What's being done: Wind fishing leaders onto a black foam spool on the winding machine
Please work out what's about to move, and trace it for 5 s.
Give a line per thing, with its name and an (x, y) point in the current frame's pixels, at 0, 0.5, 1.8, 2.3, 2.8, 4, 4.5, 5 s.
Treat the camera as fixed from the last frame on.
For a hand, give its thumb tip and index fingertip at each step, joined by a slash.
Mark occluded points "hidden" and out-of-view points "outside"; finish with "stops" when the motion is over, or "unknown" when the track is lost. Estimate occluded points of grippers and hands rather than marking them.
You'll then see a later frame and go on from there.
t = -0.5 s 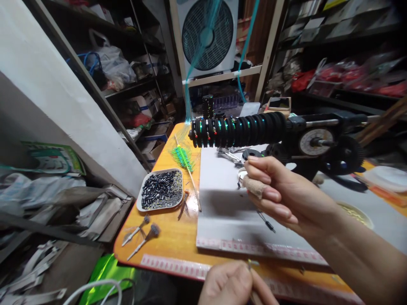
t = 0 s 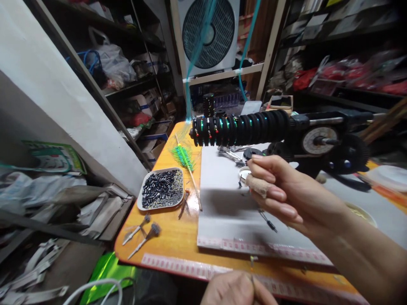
fishing leader with black sinker: (252, 275) (240, 250) hidden (256, 262) (254, 243) stops
fishing leader with black sinker: (270, 224) (270, 224) (270, 224) (270, 224) (270, 224) (278, 238) (276, 255) (270, 269)
right hand: (249, 158)/(273, 181) (246, 163)/(237, 179) (246, 161)/(266, 182) (250, 162)/(242, 183) (243, 167)/(245, 178) (276, 175)/(291, 211) (271, 177)/(286, 210) (274, 185)/(252, 199)

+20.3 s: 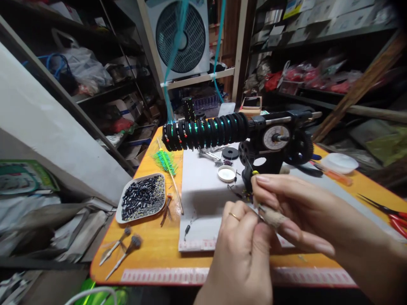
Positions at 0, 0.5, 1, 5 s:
fishing leader with black sinker: (258, 214) (257, 244) (261, 261) (253, 239)
left hand: (263, 221)/(283, 251) (253, 247)/(301, 297) unknown
right hand: (256, 180)/(272, 210) (249, 178)/(268, 208) (251, 184)/(244, 207) (244, 165)/(258, 188)

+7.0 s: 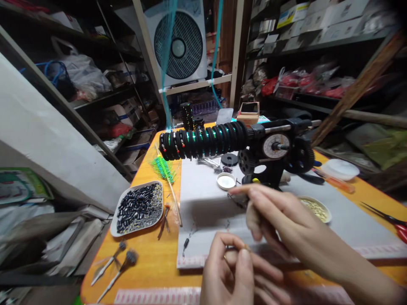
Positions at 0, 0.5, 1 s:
fishing leader with black sinker: (245, 249) (240, 255) hidden
right hand: (242, 191)/(233, 202) (236, 178)/(231, 184) (235, 168)/(229, 170)

